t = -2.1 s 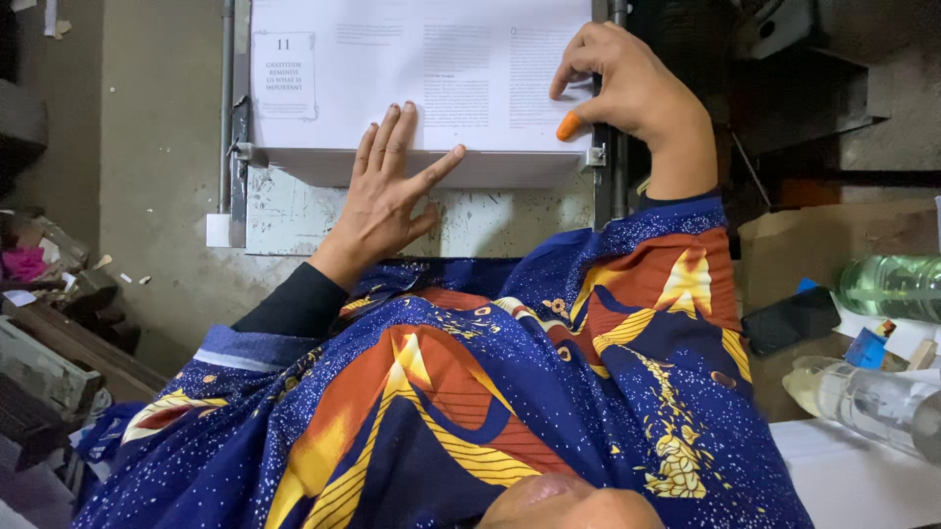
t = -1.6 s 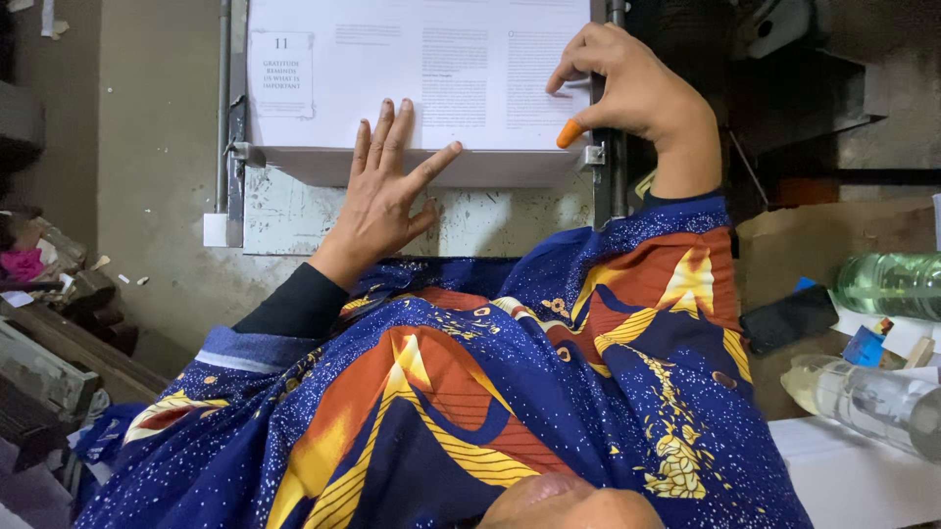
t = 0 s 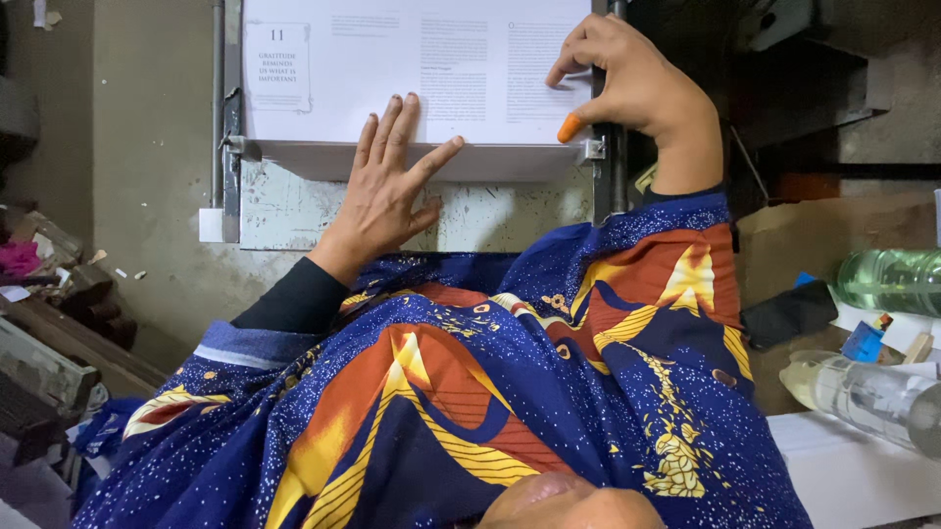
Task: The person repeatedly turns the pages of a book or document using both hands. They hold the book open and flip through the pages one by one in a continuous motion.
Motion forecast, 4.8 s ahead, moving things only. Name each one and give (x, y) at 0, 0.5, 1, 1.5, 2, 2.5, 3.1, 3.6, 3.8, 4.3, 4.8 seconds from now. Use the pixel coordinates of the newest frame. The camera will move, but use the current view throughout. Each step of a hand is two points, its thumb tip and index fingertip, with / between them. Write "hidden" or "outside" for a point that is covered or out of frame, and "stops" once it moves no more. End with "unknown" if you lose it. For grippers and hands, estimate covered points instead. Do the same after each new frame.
right hand: (561, 140)/(551, 88) (560, 121)/(555, 90) (553, 105)/(557, 89) (555, 134)/(551, 88) (554, 114)/(555, 93) (552, 107)/(554, 89) (557, 136)/(548, 87) (551, 99)/(553, 85) (552, 111)/(552, 86) (552, 124)/(555, 93) (552, 136)/(550, 89)

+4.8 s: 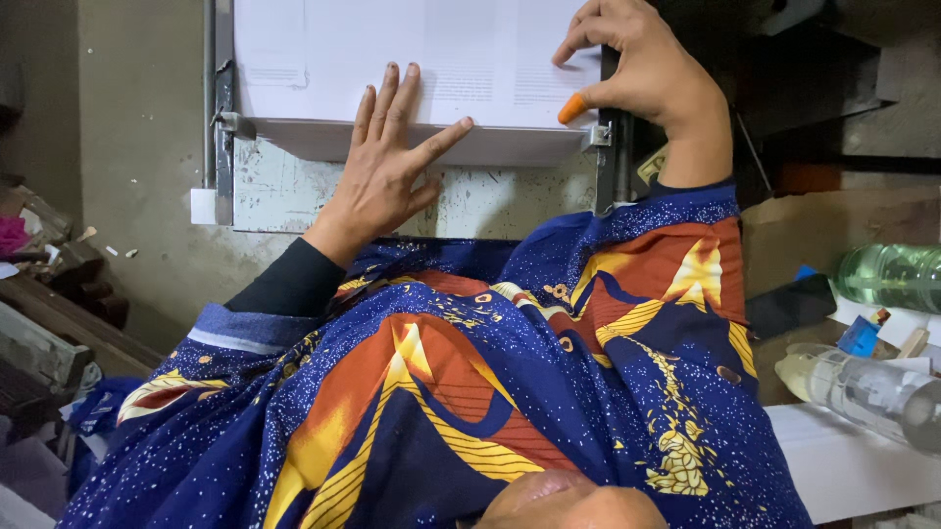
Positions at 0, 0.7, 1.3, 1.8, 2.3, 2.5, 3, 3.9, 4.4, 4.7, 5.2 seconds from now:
right hand: (562, 118)/(562, 67) (565, 78)/(567, 69) (559, 94)/(565, 66) (553, 107)/(560, 66) (563, 79)/(564, 63) (562, 82)/(564, 64) (556, 77)/(564, 62) (562, 92)/(559, 63) (556, 99)/(564, 70) (561, 82)/(563, 69) (559, 99)/(568, 72)

